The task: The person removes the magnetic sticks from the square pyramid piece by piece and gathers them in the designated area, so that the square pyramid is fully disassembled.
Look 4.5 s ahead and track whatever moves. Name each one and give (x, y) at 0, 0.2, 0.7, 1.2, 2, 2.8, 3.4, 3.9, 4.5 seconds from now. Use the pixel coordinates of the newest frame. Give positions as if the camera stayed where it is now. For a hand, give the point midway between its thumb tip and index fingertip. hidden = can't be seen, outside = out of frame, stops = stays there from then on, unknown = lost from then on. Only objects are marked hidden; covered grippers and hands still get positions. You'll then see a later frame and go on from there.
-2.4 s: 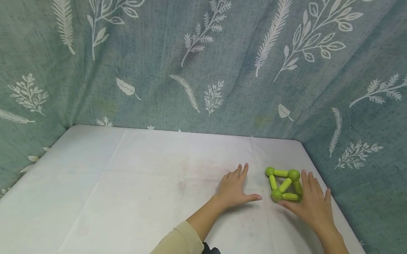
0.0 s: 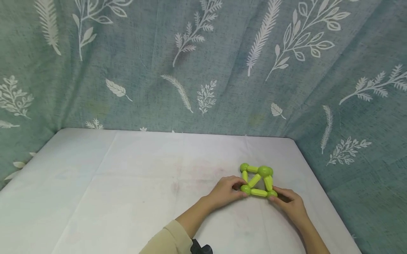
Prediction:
green magnetic ball-and-stick frame: (258, 181) (254, 181) (245, 181) (232, 181) (211, 190) (207, 202) stops
green magnetic ball: (264, 171) (259, 170) (250, 171) (235, 171) (213, 178) (208, 191) (208, 190) stops
red magnetic stick: hidden hidden hidden (242, 170) (220, 176) (216, 187) (216, 186) (214, 186) hidden
lime green magnetic stick: (268, 183) (263, 182) (255, 183) (241, 183) (220, 190) (216, 203) (215, 201) (215, 201) (216, 191)
lime green magnetic stick: (254, 181) (250, 180) (241, 181) (227, 181) (205, 191) (201, 204) (199, 207) (200, 208) (207, 204)
left hand: (240, 189) (235, 189) (226, 190) (213, 191) (191, 202) (193, 191) (203, 191) (203, 191) (201, 188)
right hand: (262, 191) (258, 190) (250, 191) (236, 191) (216, 199) (216, 185) (205, 203) (205, 202) (206, 192)

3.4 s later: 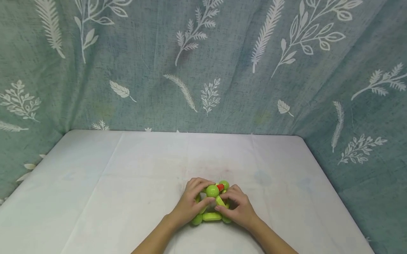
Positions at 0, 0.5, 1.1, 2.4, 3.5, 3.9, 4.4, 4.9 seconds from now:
green magnetic ball: (212, 191) (211, 192) (211, 189) (211, 191) (208, 187) (205, 186) (208, 190) (212, 190)
red magnetic stick: (221, 187) (218, 187) hidden (207, 180) hidden hidden hidden hidden
lime green magnetic stick: (220, 202) (220, 202) (221, 192) (221, 193) (221, 190) (210, 180) stops
lime green magnetic stick: (203, 209) (204, 210) (212, 206) (213, 207) (214, 206) (216, 195) (219, 191) (223, 190)
lime green magnetic stick: hidden hidden (200, 194) hidden hidden hidden (208, 206) (215, 205)
left hand: (207, 192) (207, 192) (205, 189) (203, 192) (203, 187) (200, 185) (202, 192) (205, 192)
right hand: (209, 204) (210, 204) (211, 193) (212, 195) (208, 216) (218, 206) (216, 202) (207, 209)

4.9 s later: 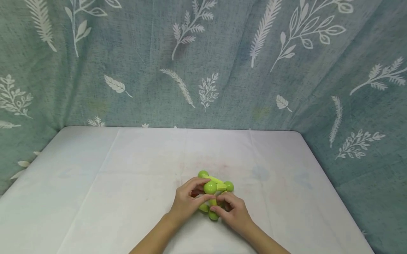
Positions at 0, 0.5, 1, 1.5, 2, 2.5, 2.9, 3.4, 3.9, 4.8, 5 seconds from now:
green magnetic ball-and-stick frame: (210, 195) (208, 195) (207, 191) stops
green magnetic ball: (210, 188) (185, 168) (167, 155) (168, 145) stops
red magnetic stick: hidden (198, 191) (198, 189) (200, 187) (201, 187) (201, 187) (201, 187) (197, 187) (194, 185) (172, 166) (166, 161)
lime green magnetic stick: (221, 187) (221, 188) (220, 183) (220, 177) (218, 180) stops
lime green magnetic stick: (213, 202) (214, 199) (215, 196) (217, 190) stops
left hand: (203, 189) (180, 168) (161, 153) (160, 144) (157, 143) (180, 175) (194, 186) (192, 187) (189, 185) (166, 165) (161, 161)
right hand: (206, 205) (206, 207) (207, 203) (209, 199) stops

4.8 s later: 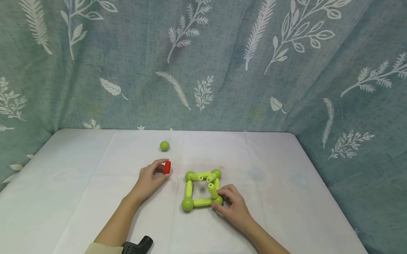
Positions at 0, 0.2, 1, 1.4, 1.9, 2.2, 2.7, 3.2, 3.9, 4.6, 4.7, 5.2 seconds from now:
lime green magnetic stick: (198, 178) (198, 178) (198, 178) (198, 178) (194, 176) (190, 173) (189, 171) (185, 168) (158, 166) (145, 166) (147, 165) (153, 164)
left hand: (162, 166) (157, 163) (155, 159) (174, 165) (189, 178) (186, 176) (185, 174) (181, 170) (154, 162) (143, 166) (144, 165) (145, 157)

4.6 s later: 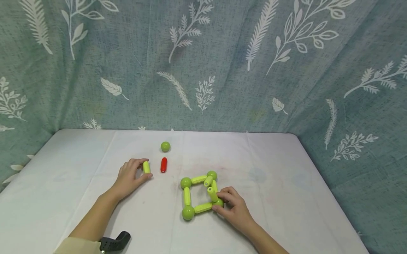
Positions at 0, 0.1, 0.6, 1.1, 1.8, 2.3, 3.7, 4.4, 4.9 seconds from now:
green magnetic ball-and-stick frame: (201, 194) (201, 194) (201, 195) (201, 195) (201, 195) (201, 196) (200, 205) stops
lime green magnetic stick: (146, 167) (148, 166) (154, 165) stops
lime green magnetic stick: (208, 181) (208, 181) (208, 181) (208, 181) (208, 181) (208, 181) (208, 173) (194, 166) (159, 161)
left hand: (144, 167) (144, 165) (145, 158) (167, 169) (151, 164) (175, 168) (205, 172) (189, 167) (156, 162)

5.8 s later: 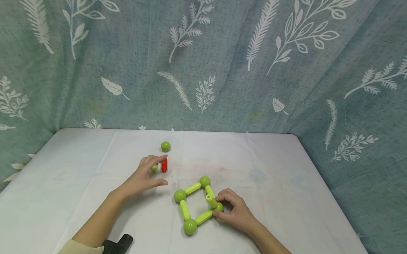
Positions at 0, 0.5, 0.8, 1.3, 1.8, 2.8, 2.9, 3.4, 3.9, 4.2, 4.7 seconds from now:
lime green magnetic stick: (211, 200) (211, 200) (210, 202) (207, 201) (183, 173) (157, 165) (151, 166) (133, 165) stops
left hand: (161, 169) (198, 190) (202, 201) (199, 200) (175, 172) (153, 165) (148, 164) (131, 164) (132, 163) (132, 167) (149, 178)

